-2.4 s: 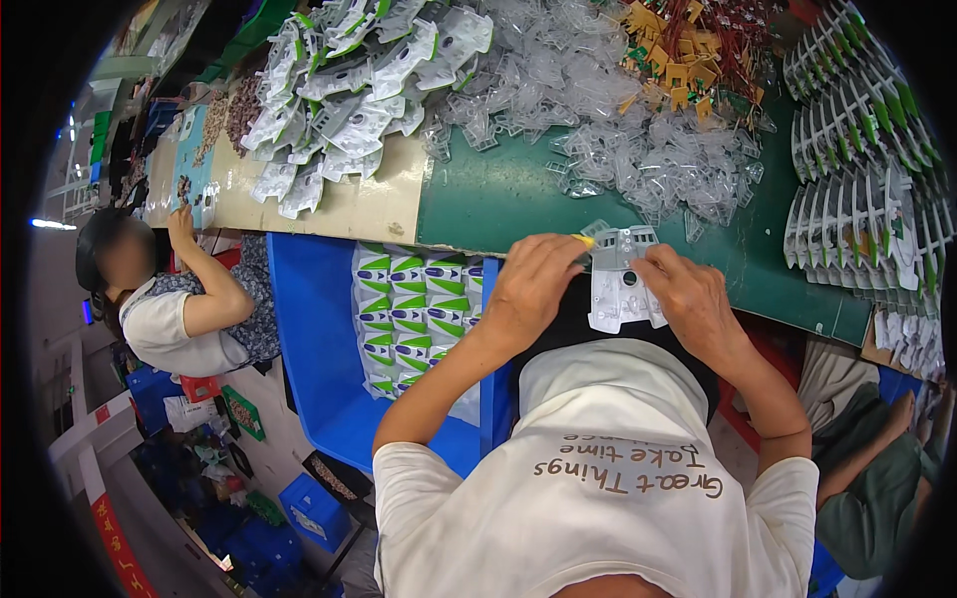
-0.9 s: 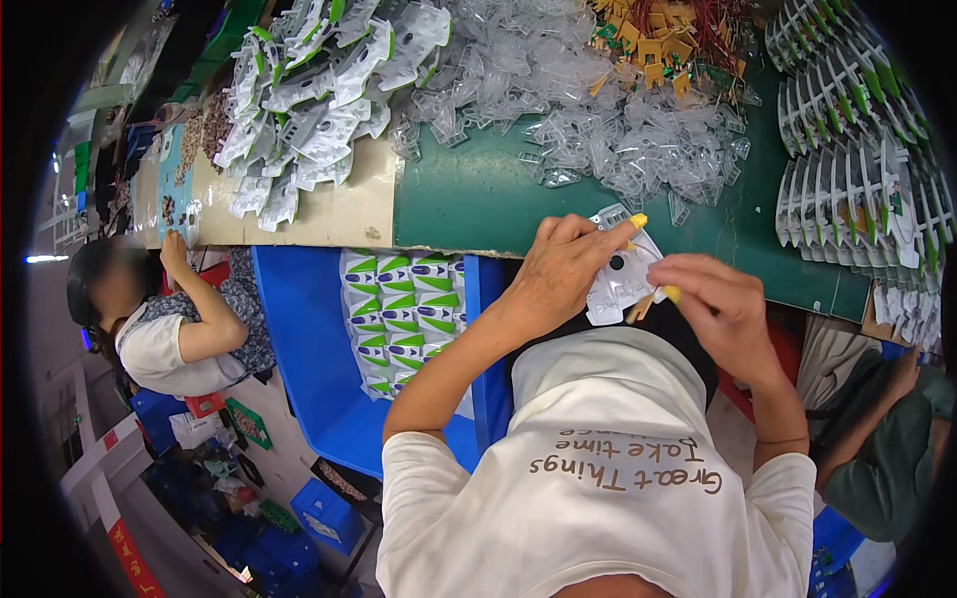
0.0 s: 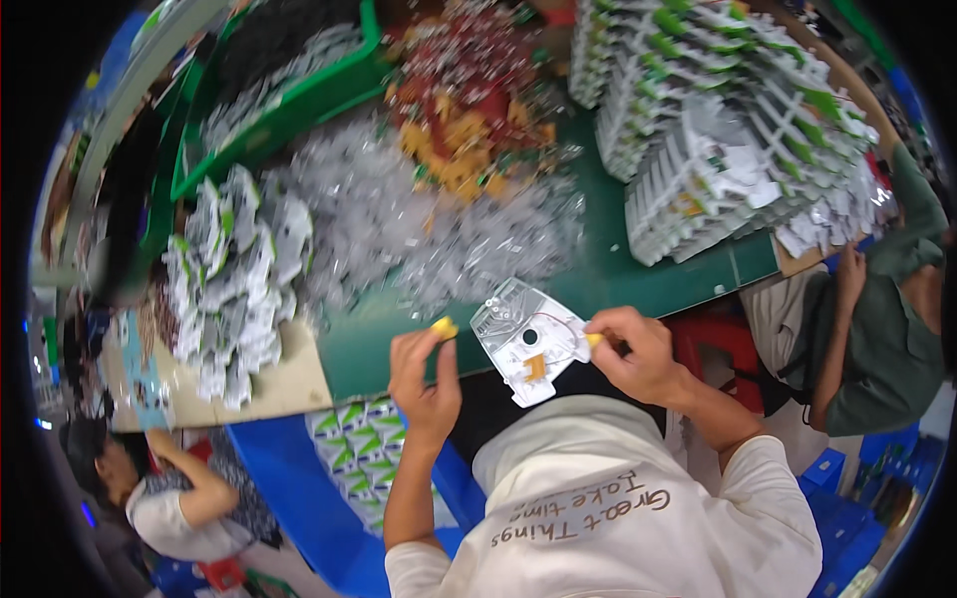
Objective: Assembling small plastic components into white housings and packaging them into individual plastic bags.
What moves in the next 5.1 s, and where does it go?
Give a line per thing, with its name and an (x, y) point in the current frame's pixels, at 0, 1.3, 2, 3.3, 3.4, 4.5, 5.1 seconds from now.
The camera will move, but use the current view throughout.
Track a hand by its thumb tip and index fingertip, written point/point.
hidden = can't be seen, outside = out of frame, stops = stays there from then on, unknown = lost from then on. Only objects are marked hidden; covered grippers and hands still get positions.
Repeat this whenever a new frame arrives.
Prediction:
white plastic housing: (528, 339) (735, 143) stops
white plastic housing: hidden hidden hidden hidden hidden (249, 188) (334, 283)
small circuit board with red wires: (534, 366) (740, 168) (740, 168) hidden hidden hidden hidden
small circuit board with red wires: hidden (460, 185) (456, 258) (508, 313) (510, 313) (543, 304) (548, 313)
left hand: (454, 342)/(447, 327) (519, 326)/(516, 315) (522, 328)/(521, 320) (499, 314)/(486, 304) (505, 315)/(491, 305) (233, 199)/(223, 186) (365, 322)/(355, 298)
right hand: (598, 337)/(597, 325) (466, 168)/(460, 159) (446, 166)/(443, 166) (518, 315)/(509, 305) (521, 315)/(511, 307) (518, 287)/(520, 282) (540, 294)/(537, 292)

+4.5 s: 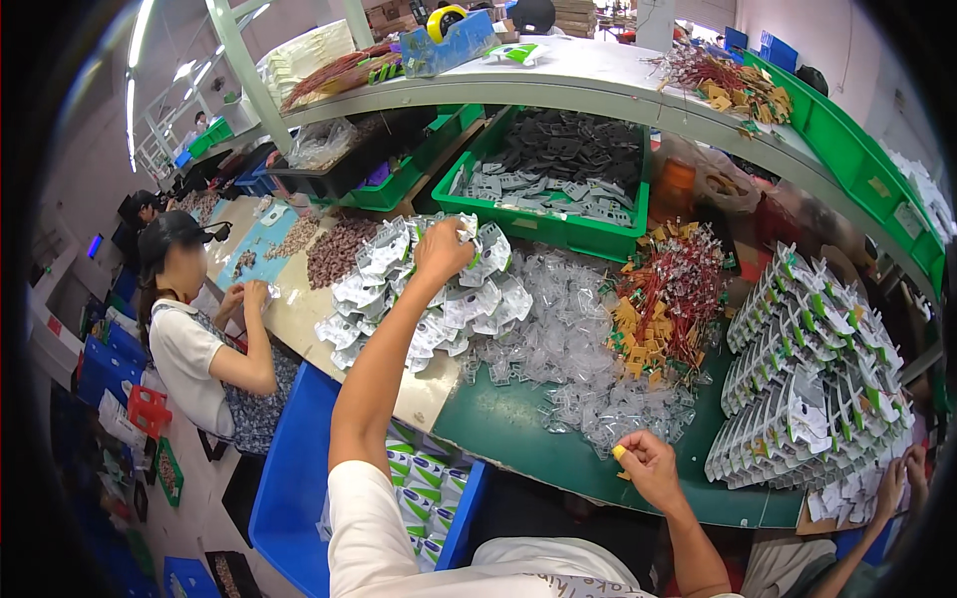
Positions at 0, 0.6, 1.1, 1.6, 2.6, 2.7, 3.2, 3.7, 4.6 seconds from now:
white plastic housing: (478, 248) (522, 370) (557, 477) stops
small circuit board with red wires: (624, 474) (623, 481) hidden hidden hidden hidden (568, 473) (570, 510) (544, 492)
clear plastic insert: hidden hidden hidden (563, 428) (552, 456) (558, 455) (561, 455) (563, 449) (554, 451)
left hand: (464, 245)/(460, 228) (520, 408)/(531, 390) (554, 511)/(560, 488) (541, 438)/(551, 427) (531, 476)/(538, 461) (537, 480)/(549, 465) (547, 482)/(552, 470) (552, 477)/(566, 450) (545, 476)/(566, 445)
right hand: (616, 454)/(618, 451) (627, 466)/(626, 464) (576, 481)/(576, 473) (581, 487)/(574, 475) (582, 483)/(572, 470) (582, 482)/(572, 470) (579, 475)/(578, 466) (578, 494)/(581, 474) (580, 516)/(573, 500)

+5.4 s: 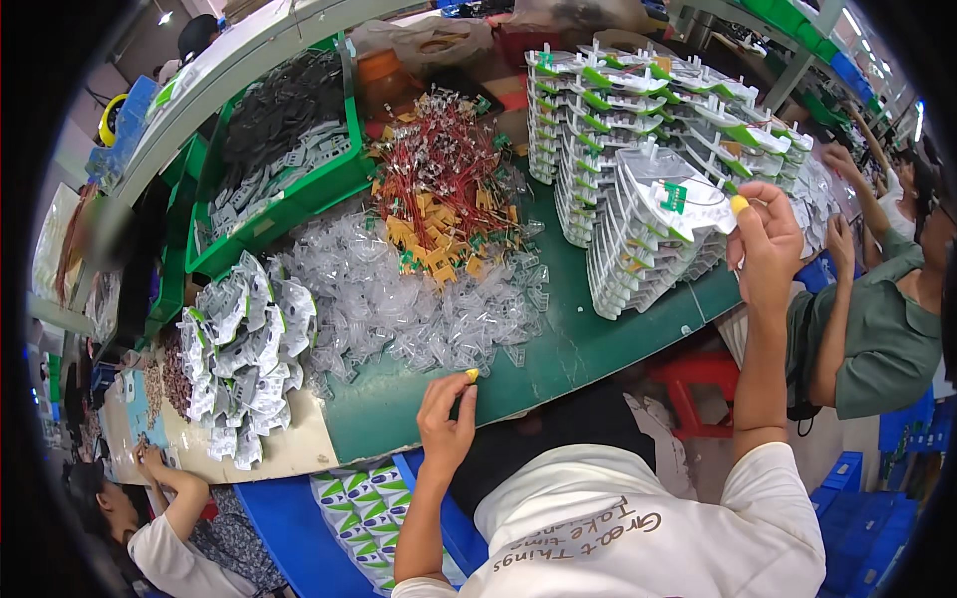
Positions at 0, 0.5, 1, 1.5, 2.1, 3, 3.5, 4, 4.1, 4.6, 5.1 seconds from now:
white plastic housing: hidden hidden hidden hidden hidden hidden hidden (219, 307) (228, 326) (448, 406) (454, 414)
small circuit board with red wires: hidden hidden (503, 238) (514, 329) (502, 369) (469, 374) (458, 361) (466, 369) hidden hidden hidden
left hand: (469, 390)/(467, 379) (484, 391)/(478, 382) (486, 396)/(482, 389) (486, 397)/(482, 390) (430, 379)/(429, 351) (464, 378)/(455, 369) (384, 358)/(375, 339) (245, 313)/(239, 303) (258, 340)/(253, 332) (469, 437)/(458, 421) (413, 404)/(389, 392)
right hand: (738, 204)/(738, 189) (711, 244)/(716, 220) (509, 230)/(509, 222) (489, 289)/(474, 279) (523, 364)/(509, 365) (473, 374)/(466, 370) (454, 366)/(452, 363) (470, 378)/(470, 373) (473, 385)/(471, 379) (476, 393)/(467, 388) (482, 406)/(461, 401)

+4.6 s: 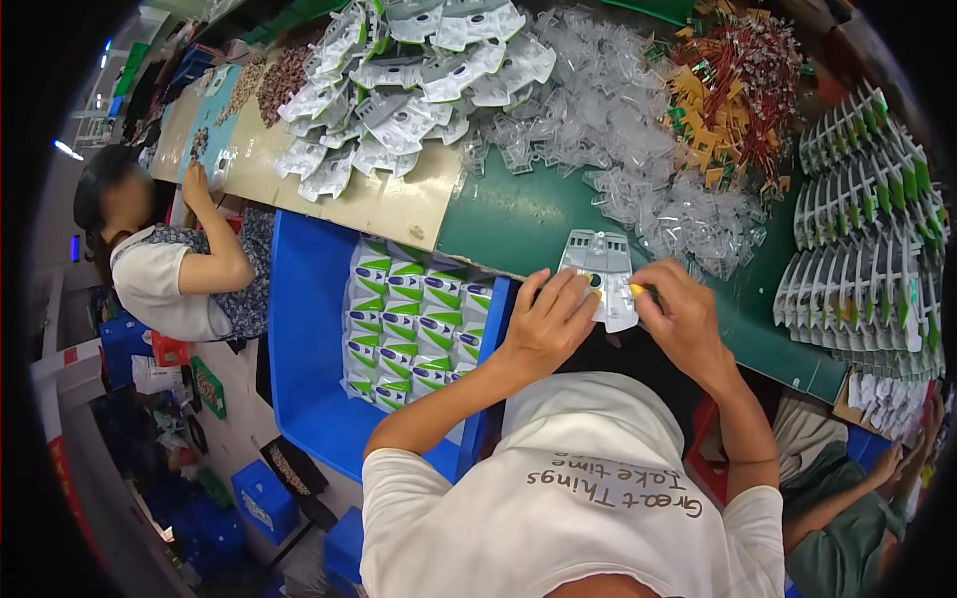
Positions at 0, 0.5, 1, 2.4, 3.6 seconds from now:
white plastic housing: (598, 278) (589, 289) (596, 287) (606, 291) (605, 296)
small circuit board with red wires: hidden hidden hidden (641, 309) (582, 318)
clear plastic insert: hidden hidden (553, 200) (601, 250) (597, 252)
left hand: (584, 320)/(594, 299) (567, 251)/(557, 222) (544, 230)/(542, 208) (585, 290)/(620, 247) (573, 292)/(606, 269)
right hand: (639, 290)/(638, 280) (623, 302)/(613, 283) (631, 295)/(611, 276) (650, 312)/(636, 296) (618, 258)/(628, 270)

